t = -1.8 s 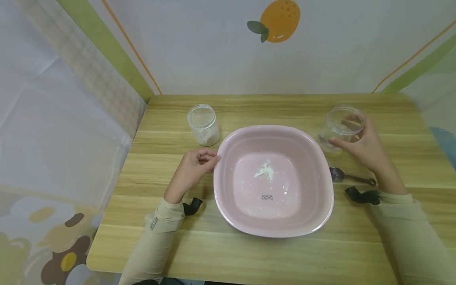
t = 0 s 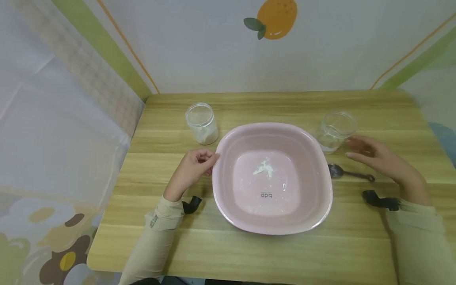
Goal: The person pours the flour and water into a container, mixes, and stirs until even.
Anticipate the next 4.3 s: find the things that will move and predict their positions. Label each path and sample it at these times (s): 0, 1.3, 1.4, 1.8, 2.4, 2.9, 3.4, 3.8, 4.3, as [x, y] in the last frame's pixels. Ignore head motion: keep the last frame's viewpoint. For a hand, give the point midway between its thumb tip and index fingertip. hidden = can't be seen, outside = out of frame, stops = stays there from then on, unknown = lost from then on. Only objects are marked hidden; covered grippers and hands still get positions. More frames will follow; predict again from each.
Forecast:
dark brown spoon: [350, 173] [350, 173] [350, 173] [351, 174] [351, 175] [362, 165] [364, 159] [375, 152] [380, 155]
right hand: [346, 147] [367, 172] [364, 174] [359, 177] [359, 177] [368, 168] [372, 163] [386, 154] [392, 150]

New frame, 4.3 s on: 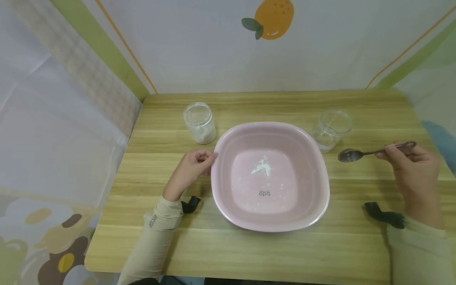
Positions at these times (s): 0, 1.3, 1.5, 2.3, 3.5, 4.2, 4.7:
dark brown spoon: [375, 152] [319, 142] [312, 141] [291, 139] [272, 161] [273, 156] [267, 164]
right hand: [386, 147] [324, 138] [317, 136] [294, 137] [271, 162] [270, 158] [265, 165]

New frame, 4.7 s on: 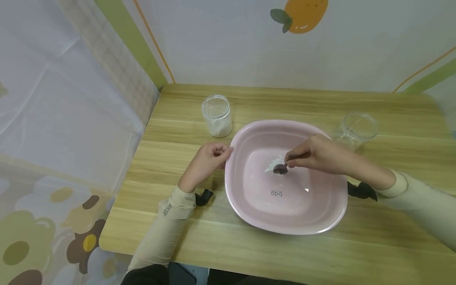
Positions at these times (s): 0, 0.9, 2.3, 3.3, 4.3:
dark brown spoon: [285, 165] [276, 163] [272, 156] [278, 151] [276, 155]
right hand: [283, 166] [272, 168] [270, 159] [276, 152] [273, 152]

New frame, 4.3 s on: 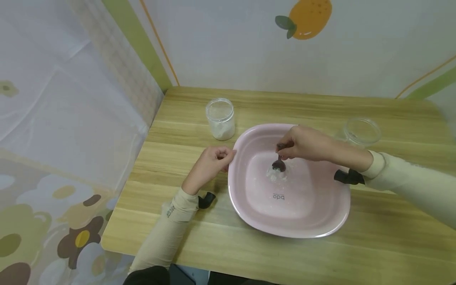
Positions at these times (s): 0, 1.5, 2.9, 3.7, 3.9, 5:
dark brown spoon: [279, 158] [288, 153] [283, 164] [283, 152] [290, 158] [286, 162]

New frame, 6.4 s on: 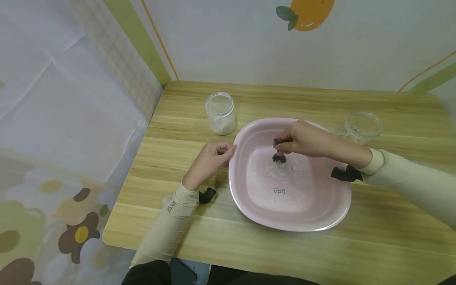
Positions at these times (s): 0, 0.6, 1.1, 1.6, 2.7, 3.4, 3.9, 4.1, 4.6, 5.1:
dark brown spoon: [278, 153] [281, 162] [281, 175] [281, 149] [281, 156] [284, 148] [284, 148] [290, 145] [284, 163] [286, 145]
right hand: [274, 150] [275, 159] [277, 171] [276, 147] [276, 152] [278, 147] [278, 145] [280, 143] [278, 158] [277, 146]

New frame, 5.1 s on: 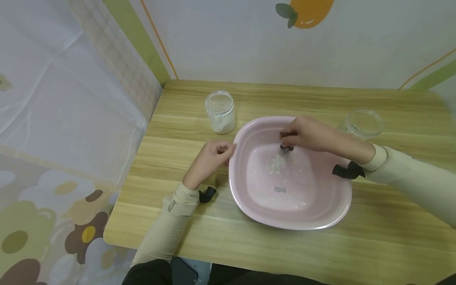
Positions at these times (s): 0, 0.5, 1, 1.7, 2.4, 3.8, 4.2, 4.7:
dark brown spoon: [286, 144] [274, 155] [281, 146] [277, 151] [291, 146] [291, 146] [283, 168] [280, 150]
right hand: [278, 145] [273, 158] [275, 149] [275, 153] [283, 144] [279, 147] [278, 158] [277, 146]

